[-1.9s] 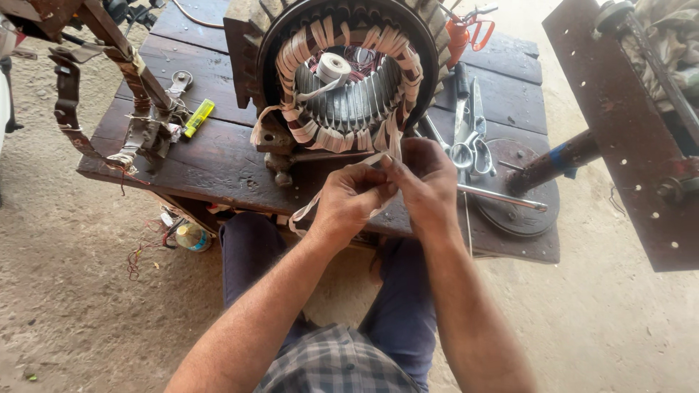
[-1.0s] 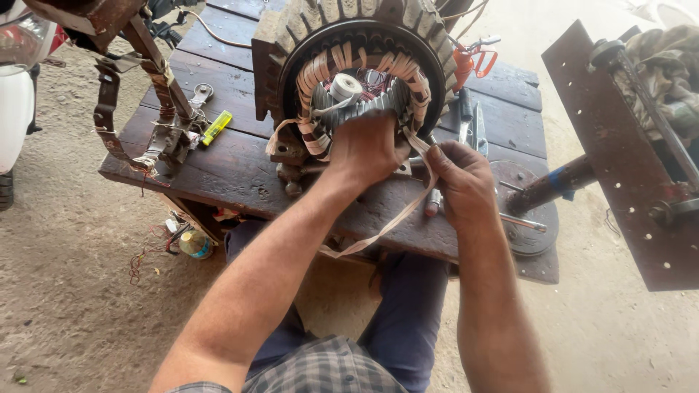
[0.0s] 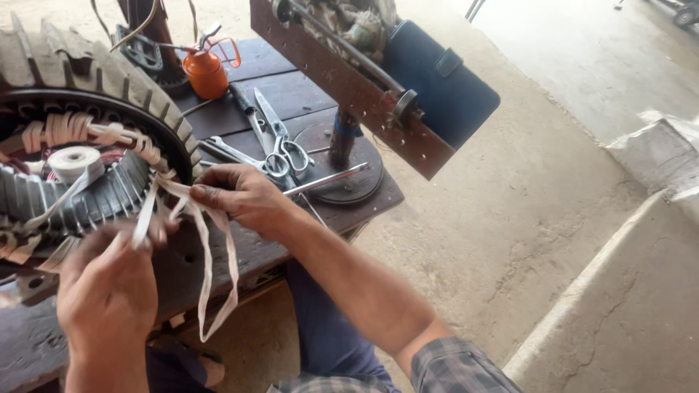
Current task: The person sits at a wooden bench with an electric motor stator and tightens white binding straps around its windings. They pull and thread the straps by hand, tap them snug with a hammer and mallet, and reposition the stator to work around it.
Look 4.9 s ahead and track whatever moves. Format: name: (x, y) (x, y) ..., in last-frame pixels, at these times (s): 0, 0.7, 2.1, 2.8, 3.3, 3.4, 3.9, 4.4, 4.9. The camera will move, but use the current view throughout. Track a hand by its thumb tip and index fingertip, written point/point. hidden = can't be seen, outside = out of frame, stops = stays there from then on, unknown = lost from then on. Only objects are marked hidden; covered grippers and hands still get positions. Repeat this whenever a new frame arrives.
white binding strap: (218, 317) (70, 370) (155, 244) (116, 295) (135, 298) (135, 298) (127, 301) stops
small metal-handled mallet with red tip: (311, 184) (311, 184) (311, 184) (311, 184) (311, 184) (289, 191) (239, 245) (221, 233) (229, 226)
left hand: (101, 230)/(135, 229) outside (166, 262)/(166, 268) (203, 264)/(202, 286) (234, 263)/(223, 279) (231, 263)/(220, 281) (171, 274)/(198, 281) stops
right hand: (187, 189)/(187, 195) (201, 197)/(205, 195) (177, 182)/(203, 163) (165, 174)/(158, 160) (262, 186)/(260, 170) (273, 190)/(272, 179) (261, 179)/(237, 199) (217, 188)/(207, 216) (213, 183)/(213, 210)

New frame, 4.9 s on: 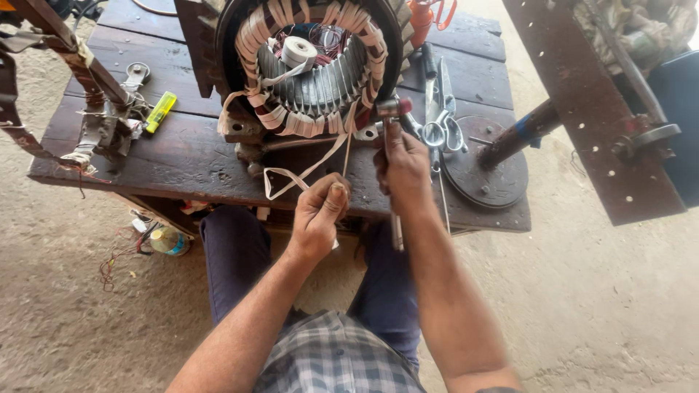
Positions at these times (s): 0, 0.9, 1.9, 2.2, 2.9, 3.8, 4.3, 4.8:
white binding strap: (301, 182) (281, 184) (274, 184) (276, 185) (287, 181) (308, 181) (309, 185) (348, 217)
small metal-handled mallet with red tip: (393, 169) (364, 114) (370, 116) (389, 127) (389, 139) (425, 172) (439, 181) (439, 181)
left hand: (342, 179)/(349, 199) (342, 186)/(337, 205) (329, 183)/(329, 204) (331, 181)/(327, 203) (335, 188)/(337, 206) (355, 200)/(343, 217) (379, 235)/(367, 226) (363, 106)/(346, 61)
right hand: (392, 126)/(376, 150) (397, 89)/(404, 76) (396, 111)/(408, 110) (402, 122)/(411, 115) (388, 145)/(397, 123) (416, 163)/(417, 166) (354, 173)/(349, 187) (412, 150)/(393, 159)

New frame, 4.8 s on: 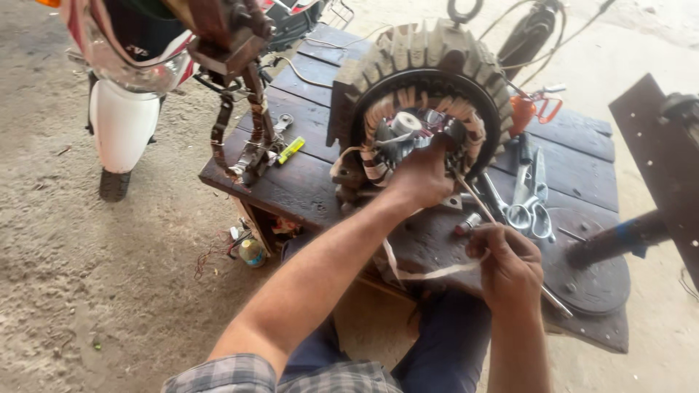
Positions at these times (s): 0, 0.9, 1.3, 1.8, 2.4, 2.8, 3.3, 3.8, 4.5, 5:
white binding strap: (421, 275) (405, 265) (345, 214) (350, 247) (348, 251) (350, 250) (350, 249) (350, 248) (341, 222) (433, 180)
left hand: (458, 180)/(451, 141) (354, 276)/(368, 254) (272, 226)/(275, 235) (453, 238)/(449, 219) (438, 246)/(443, 221) (430, 250)/(439, 217) (436, 232)/(443, 228) (448, 226)/(442, 228) (442, 211)/(435, 208) (434, 177)/(442, 184)
right hand: (498, 229)/(477, 232) (477, 245)/(463, 245) (448, 263)/(444, 257) (428, 278)/(427, 268) (463, 259)/(464, 243) (444, 232)/(432, 231) (450, 237)/(445, 233) (460, 220)/(448, 230) (454, 205)/(461, 206) (443, 214)/(445, 214)

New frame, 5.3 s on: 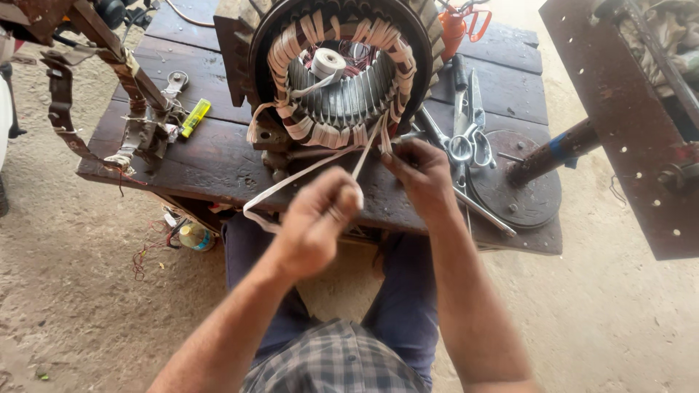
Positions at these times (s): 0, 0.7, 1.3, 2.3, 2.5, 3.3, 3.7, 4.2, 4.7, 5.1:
white binding strap: (286, 183) (270, 243) (278, 244) (276, 239) (279, 242) (257, 248) (249, 251) (249, 247) (406, 251) (375, 240)
small metal-handled mallet with red tip: (466, 201) (459, 192) (413, 195) (418, 202) (388, 194) (431, 146) (452, 146) (480, 201) stops
left hand: (358, 191)/(358, 211) (363, 283)/(353, 298) (361, 292)/(354, 303) (355, 289)/(347, 302) (358, 292)/(350, 305) (359, 288)/(348, 300) (349, 287)/(340, 298) (356, 296)/(349, 300) (390, 289)/(382, 262) (362, 132)/(349, 133)
right hand: (386, 154)/(389, 156) (440, 188)/(452, 182) (428, 180)/(395, 199) (441, 191)/(407, 192) (404, 180)/(384, 189) (404, 141)/(419, 144) (410, 136)/(443, 144) (447, 192)/(465, 191) (449, 169)/(426, 188) (495, 205)/(473, 218)

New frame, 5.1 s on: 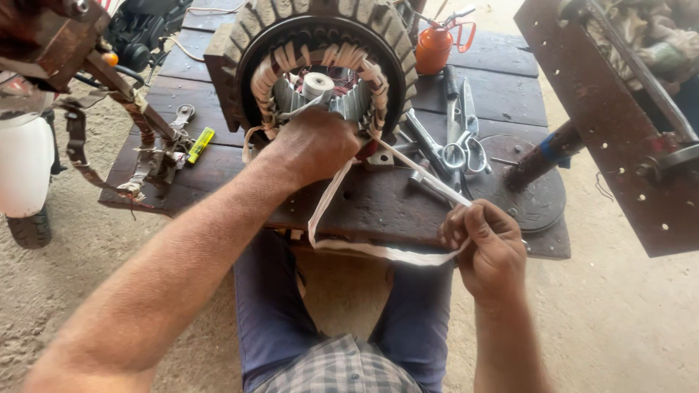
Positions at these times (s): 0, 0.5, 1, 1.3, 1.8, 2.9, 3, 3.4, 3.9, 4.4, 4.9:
white binding strap: (366, 250) (385, 262) (359, 268) (361, 248) (299, 168) (288, 179) stops
left hand: (351, 147)/(340, 149) (367, 207)/(354, 196) (364, 152)/(366, 158) (319, 199)/(320, 200) (220, 195)/(201, 191) (373, 211)/(359, 186) (374, 206)/(361, 186) (375, 209)/(366, 189) (373, 217)/(360, 189) (380, 214)/(362, 192) (374, 213)/(376, 206)
right hand: (478, 209)/(459, 223) (469, 217)/(452, 229) (455, 221)/(438, 233) (452, 230)/(437, 234) (398, 264)/(398, 255) (378, 262)/(389, 255) (376, 263)/(388, 257) (392, 235)/(389, 230) (384, 207)/(376, 204) (378, 207)/(372, 205) (390, 207)/(379, 207)

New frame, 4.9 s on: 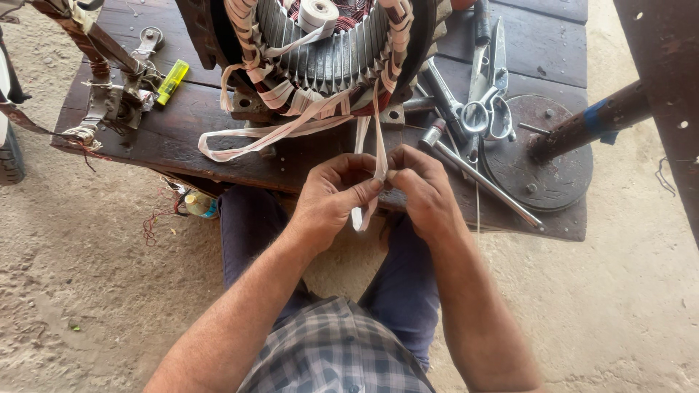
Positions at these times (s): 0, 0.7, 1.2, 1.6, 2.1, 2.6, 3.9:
white binding strap: (278, 133) (279, 132) (280, 131) (283, 131) (274, 133) (281, 128) (206, 168)
left hand: (377, 181)/(379, 172) (376, 179)/(370, 180) (361, 177)/(374, 187) (363, 150)/(378, 157) (361, 130)/(368, 119) (372, 149)/(375, 152) outside
right hand: (395, 174)/(383, 173) (388, 167)/(378, 168) (384, 160)/(370, 160) (376, 171)/(381, 170) (404, 131)/(390, 142) (379, 106)/(379, 114) (373, 113)/(385, 108)

